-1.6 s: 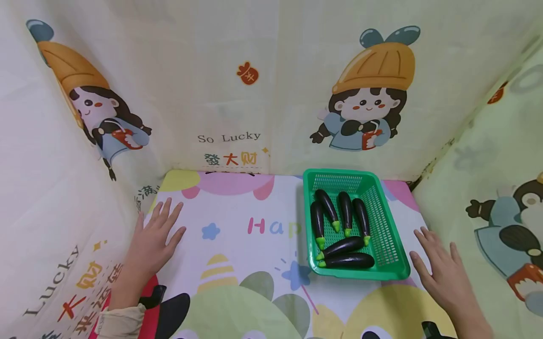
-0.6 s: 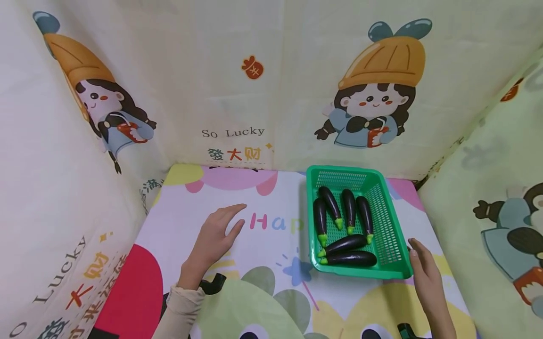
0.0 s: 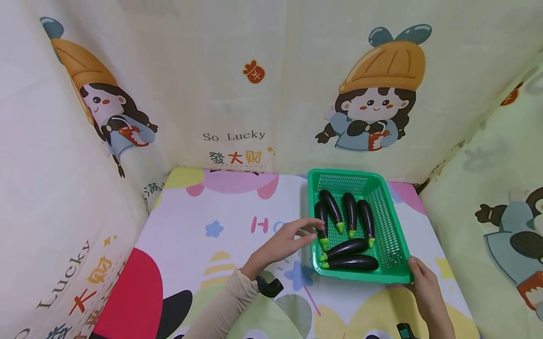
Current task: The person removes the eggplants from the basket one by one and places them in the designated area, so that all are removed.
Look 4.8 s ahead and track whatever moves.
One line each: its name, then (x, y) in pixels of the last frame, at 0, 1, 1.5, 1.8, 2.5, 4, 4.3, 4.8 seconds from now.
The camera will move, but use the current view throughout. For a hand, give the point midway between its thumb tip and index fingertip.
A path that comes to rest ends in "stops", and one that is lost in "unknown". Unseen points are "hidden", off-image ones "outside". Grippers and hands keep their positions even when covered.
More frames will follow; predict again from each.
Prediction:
dark purple eggplant: (346, 248) (346, 248) (349, 247) (350, 248) (348, 250) (327, 215) (315, 208) (300, 206)
left hand: (321, 233) (356, 239) (352, 248) (352, 251) (350, 256) (327, 215) (313, 208) (296, 206)

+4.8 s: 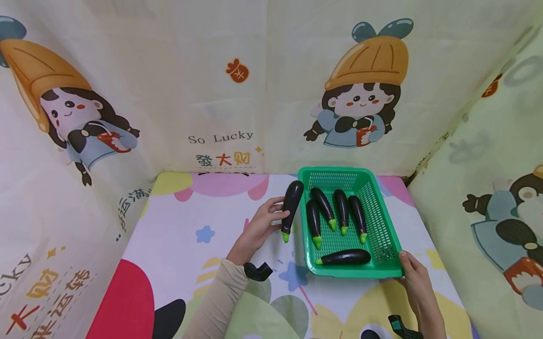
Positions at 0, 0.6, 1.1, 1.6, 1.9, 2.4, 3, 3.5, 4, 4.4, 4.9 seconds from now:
dark purple eggplant: (291, 206) (274, 213) (271, 216) (272, 217) (274, 219) (273, 219) (291, 222) (285, 220) (272, 218) stops
left hand: (287, 206) (272, 213) (268, 216) (269, 218) (271, 219) (269, 218) (275, 218) (282, 221) (269, 220) stops

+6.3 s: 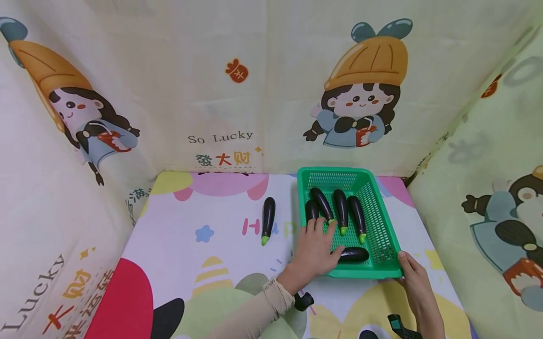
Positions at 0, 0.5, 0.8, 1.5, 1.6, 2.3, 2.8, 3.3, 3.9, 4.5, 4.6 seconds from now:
dark purple eggplant: (347, 254) (347, 254) (346, 255) (346, 255) (347, 256) (353, 255) (365, 251) (364, 243) (339, 226) (301, 208) (296, 206)
left hand: (341, 236) (346, 249) (348, 253) (345, 262) (343, 263) (348, 259) (359, 255) (357, 247) (331, 230) (294, 212) (289, 211)

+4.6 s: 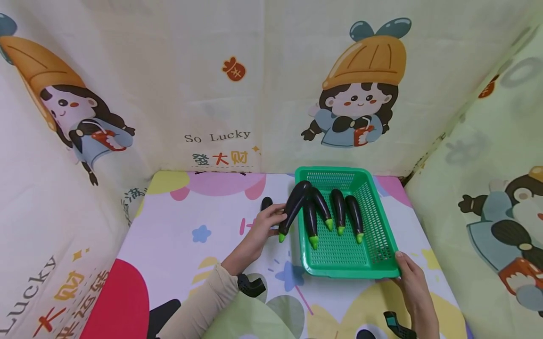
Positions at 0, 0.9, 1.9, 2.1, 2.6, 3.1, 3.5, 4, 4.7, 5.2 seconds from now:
dark purple eggplant: (294, 206) (257, 207) (251, 215) (252, 216) (252, 216) (256, 218) (258, 212) stops
left hand: (287, 212) (253, 212) (248, 220) (248, 220) (245, 218) (246, 216) (263, 210) (297, 214) (319, 227) (320, 229)

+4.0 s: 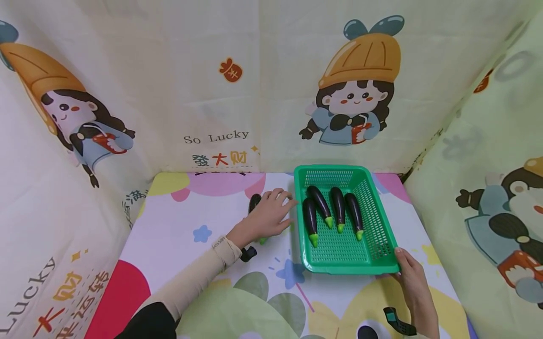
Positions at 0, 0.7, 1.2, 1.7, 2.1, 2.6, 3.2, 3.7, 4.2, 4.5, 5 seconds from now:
dark purple eggplant: (310, 219) (310, 219) (310, 219) (311, 222) (311, 223) (313, 223) (322, 220) (330, 215) (320, 202) (305, 195) (279, 197)
left hand: (296, 212) (319, 225) (319, 227) (320, 228) (318, 231) (319, 231) (333, 229) (342, 220) (330, 204) (315, 192) (283, 188)

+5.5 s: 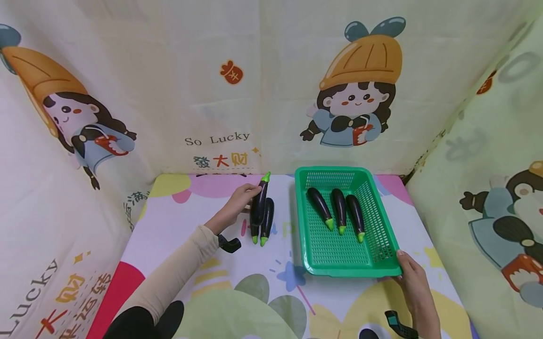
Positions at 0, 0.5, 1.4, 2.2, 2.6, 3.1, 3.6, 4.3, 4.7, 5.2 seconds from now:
dark purple eggplant: (259, 201) (245, 209) (239, 217) (244, 217) (243, 216) (244, 217) (243, 212) stops
left hand: (260, 190) (243, 198) (237, 205) (241, 204) (240, 204) (238, 203) (243, 201) (288, 199) (314, 202) (323, 210)

